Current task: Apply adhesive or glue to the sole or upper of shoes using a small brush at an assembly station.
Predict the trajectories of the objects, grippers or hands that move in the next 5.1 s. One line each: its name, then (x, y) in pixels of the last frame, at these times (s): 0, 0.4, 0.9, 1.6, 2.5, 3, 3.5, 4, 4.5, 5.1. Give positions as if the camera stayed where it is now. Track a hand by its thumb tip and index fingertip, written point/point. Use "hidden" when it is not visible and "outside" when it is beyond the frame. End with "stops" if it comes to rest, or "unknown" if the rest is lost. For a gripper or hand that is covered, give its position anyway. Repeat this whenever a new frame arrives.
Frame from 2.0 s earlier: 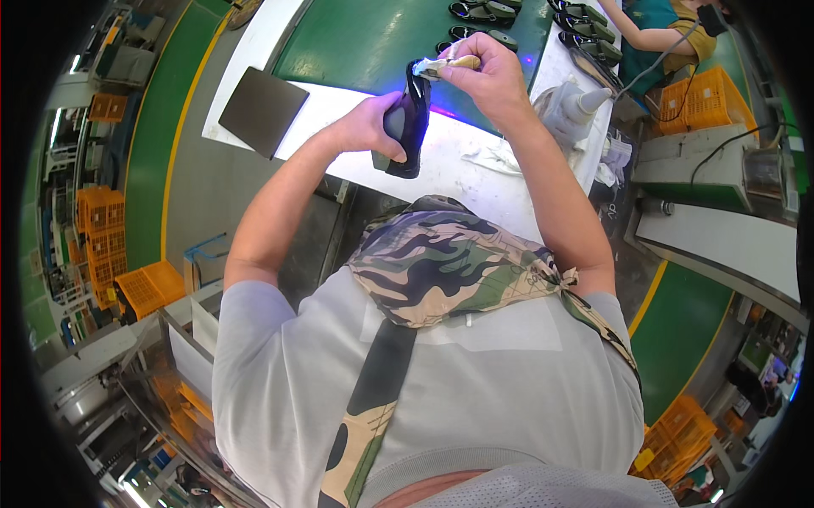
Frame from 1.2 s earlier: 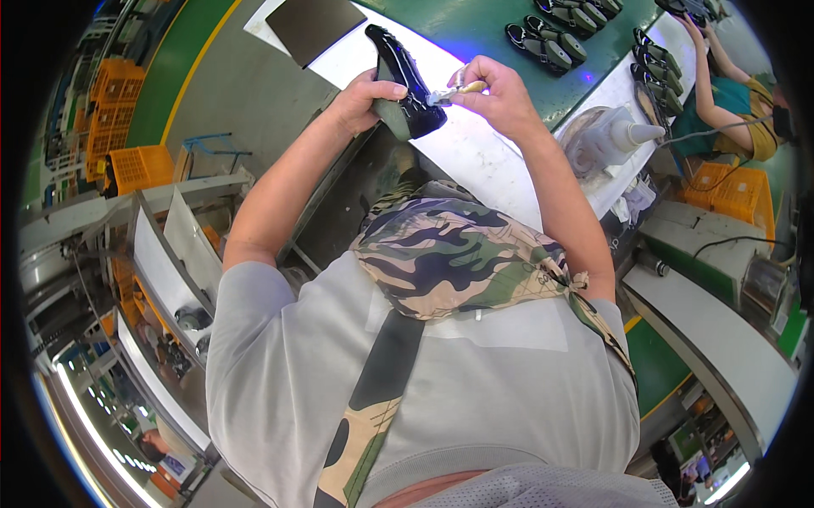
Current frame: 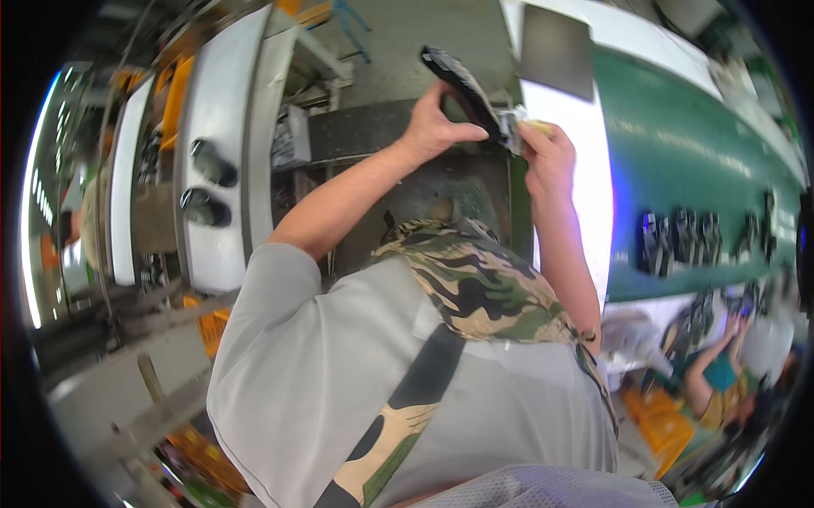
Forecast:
small cloth-tipped brush with wooden handle: (521, 127) (545, 156) (599, 233) (585, 360) (669, 297) (687, 252) (683, 267) (680, 269) (651, 263) (616, 251)
glossy black shoe on green last: (464, 93) (264, 48) hidden hidden hidden hidden hidden hidden hidden hidden
glossy black shoe on green last: (650, 244) (650, 244) (650, 244) (644, 243) (705, 223) (695, 272) (679, 273) (651, 279) (634, 290) (625, 243)
left hand: (482, 129)/(468, 88) (273, 34)/(258, 32) (315, 45)/(300, 36) (649, 245)/(630, 237) (668, 223)/(682, 212) (660, 234)/(683, 228) (641, 236)/(668, 230) (595, 257)/(618, 241) (588, 269)/(600, 252) (592, 209)/(595, 201)
right hand: (521, 125)/(531, 124) (555, 153)/(561, 151) (609, 234)/(609, 239) (591, 360)/(586, 364) (672, 298)/(670, 302) (687, 250)/(689, 256) (680, 266)/(683, 271) (677, 267)/(681, 272) (649, 264)/(656, 271) (613, 255)/(625, 258)

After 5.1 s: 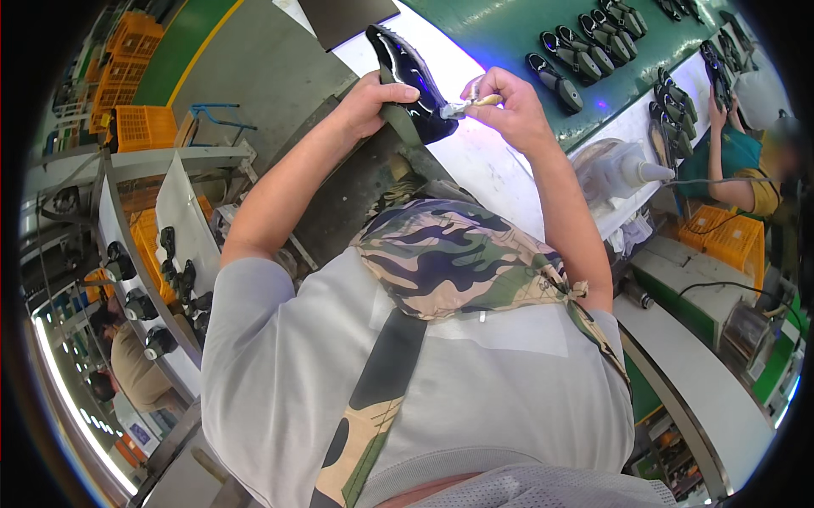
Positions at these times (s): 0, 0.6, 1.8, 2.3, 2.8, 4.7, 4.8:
small cloth-tipped brush with wooden handle: (469, 104) (433, 76) (410, 73) (392, 75) (475, 93) (591, 48) (589, 47)
glossy black shoe on green last: (411, 89) (346, 82) (74, 238) hidden hidden hidden hidden
glossy black shoe on green last: (555, 83) (555, 83) (555, 83) (555, 83) (555, 83) (507, 39) (505, 40)
left hand: (413, 92)/(422, 82) (358, 85)/(355, 68) (73, 226)/(74, 242) (100, 244)/(94, 246) (101, 235)/(92, 235) (517, 47)/(539, 16) (517, 47)/(539, 17)
right hand: (471, 110)/(484, 101) (429, 76)/(441, 71) (412, 64)/(417, 63) (397, 66)/(404, 63) (478, 83)/(483, 90) (586, 48)/(598, 50) (585, 47)/(597, 50)

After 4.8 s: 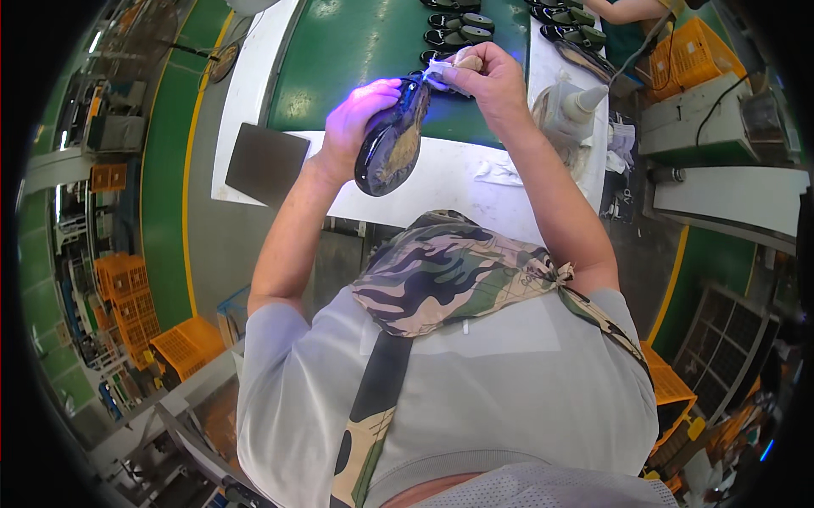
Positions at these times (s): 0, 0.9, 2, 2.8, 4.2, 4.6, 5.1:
small cloth-tipped brush with wooden handle: (452, 67) (483, 88) (443, 137) (466, 164) (328, 276) (326, 270) (442, 200)
glossy black shoe on green last: (392, 137) (436, 123) (405, 151) (403, 186) (303, 452) (368, 485) hidden
left hand: (405, 128)/(394, 96) (432, 128)/(437, 95) (404, 144)/(412, 132) (387, 186)/(391, 163) (295, 448)/(296, 448) (357, 481)/(358, 482) (285, 343)/(275, 344)
right hand: (449, 72)/(459, 62) (479, 89)/(489, 82) (444, 142)/(456, 131) (461, 163)/(469, 154) (324, 271)/(325, 266) (322, 267)/(322, 261) (443, 192)/(452, 192)

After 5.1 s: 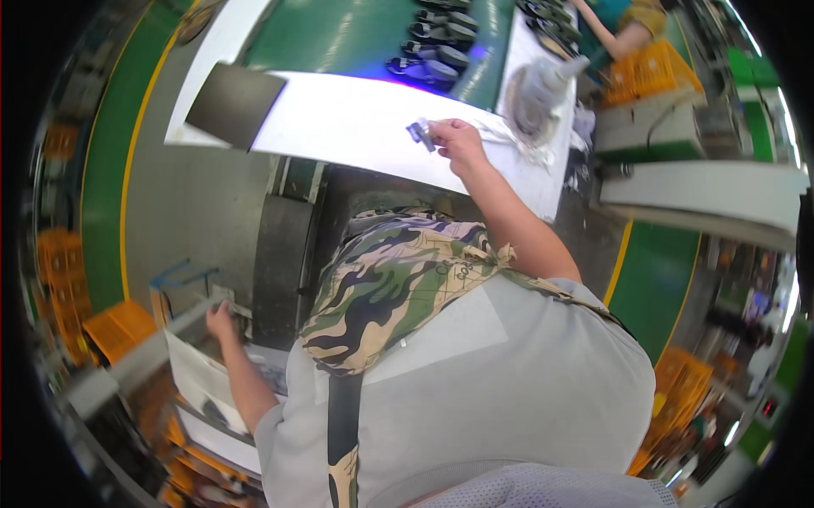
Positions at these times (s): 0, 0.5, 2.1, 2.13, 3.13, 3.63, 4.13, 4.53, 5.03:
small cloth-tipped brush with wooden handle: (424, 133) (543, 126) (536, 134) (536, 135) (513, 47) (465, 38) (441, 53) (396, 65) (311, 120)
glossy black shoe on green last: (422, 72) (422, 72) (417, 62) (417, 62) (449, 61) (427, 80) (397, 94) (374, 128) (317, 174)
left hand: (223, 306)/(212, 309) (363, 138)/(355, 136) (429, 57)/(425, 63) (429, 58)/(426, 63) (455, 57)/(456, 31) (425, 65)/(430, 39) (388, 100)/(389, 71) (379, 158)/(366, 129) (329, 192)/(321, 169)
right hand: (427, 125)/(434, 127) (541, 127)/(545, 129) (538, 135)/(540, 141) (538, 137)/(540, 143) (517, 51)/(522, 49) (467, 43)/(475, 36) (442, 61)/(451, 52) (397, 70)/(408, 62) (317, 123)/(324, 110)

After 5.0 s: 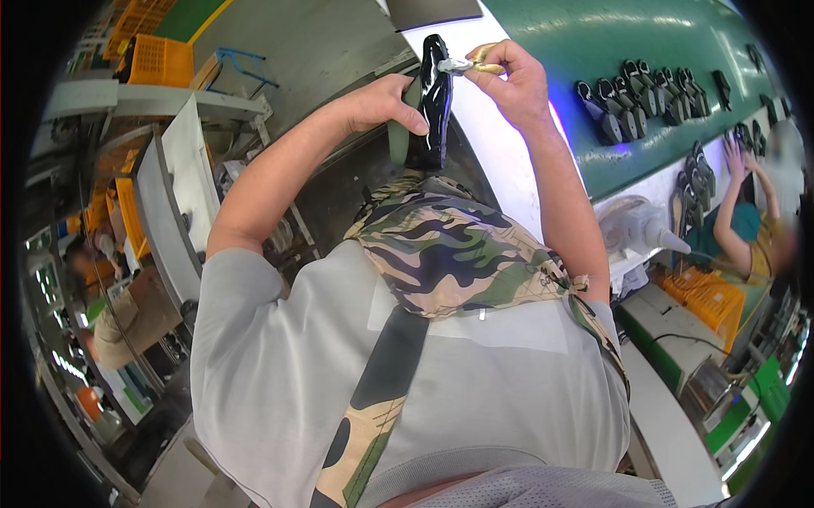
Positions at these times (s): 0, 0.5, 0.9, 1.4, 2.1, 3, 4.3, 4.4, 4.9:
small cloth-tipped brush with wooden handle: (469, 66) (394, 93) (395, 85) (371, 98) (453, 91) (601, 257) (625, 126) (629, 130) (618, 128)
glossy black shoe on green last: (427, 105) (347, 96) (319, 111) (284, 130) (182, 276) stops
glossy black shoe on green last: (598, 112) (598, 112) (598, 112) (598, 112) (598, 112) (568, 112) (586, 124) (585, 128) (548, 146)
left hand: (422, 130)/(434, 106) (351, 104)/(360, 90) (320, 114)/(330, 99) (311, 133)/(298, 117) (159, 295)/(147, 285) (585, 111)/(582, 112) (575, 121)/(605, 100) (569, 123)/(600, 104) (517, 165)/(543, 135)
right hand: (471, 73)/(487, 70) (400, 99)/(412, 88) (397, 94)/(406, 83) (369, 99)/(379, 90) (459, 88)/(460, 84) (607, 262)/(607, 265) (622, 129)/(628, 130) (627, 134)/(633, 136) (613, 134)/(626, 138)

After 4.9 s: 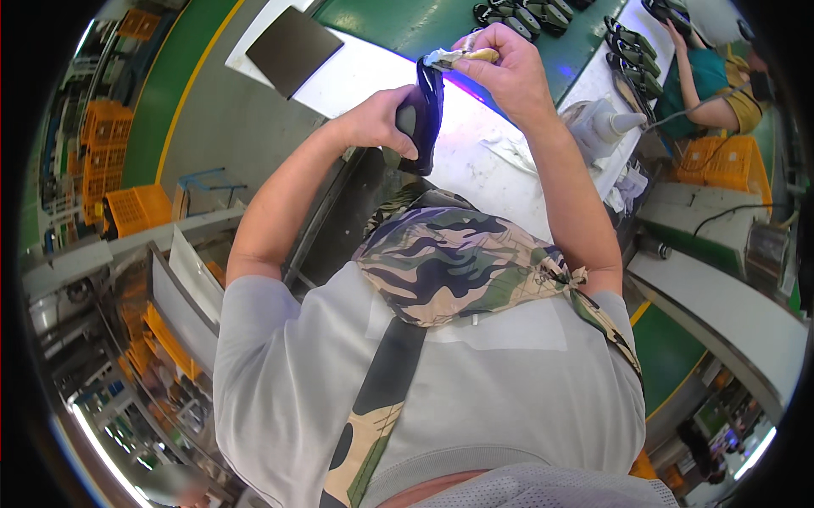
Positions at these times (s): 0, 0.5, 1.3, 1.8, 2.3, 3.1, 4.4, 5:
small cloth-tipped brush with wooden handle: (460, 56) (383, 114) (290, 145) (252, 175) (328, 126) (591, 199) (480, 42) (453, 28)
glossy black shoe on green last: (421, 117) (335, 145) (229, 198) (201, 245) (208, 370) hidden hidden hidden
glossy black shoe on green last: (480, 57) (480, 57) (480, 57) (480, 57) (480, 57) (472, 77) (419, 73) (416, 107)
left hand: (413, 151)/(423, 109) (359, 148)/(370, 125) (250, 192)/(251, 174) (228, 234)/(208, 231) (203, 351)/(199, 352) (495, 74)/(488, 78) (432, 77)/(435, 40) (404, 149)/(415, 113)
right hand: (460, 65)/(476, 58) (385, 121)/(396, 109) (289, 147)/(295, 136) (253, 174)/(256, 167) (329, 122)/(334, 117) (602, 196)/(603, 200) (475, 44)/(488, 41) (449, 31)/(465, 25)

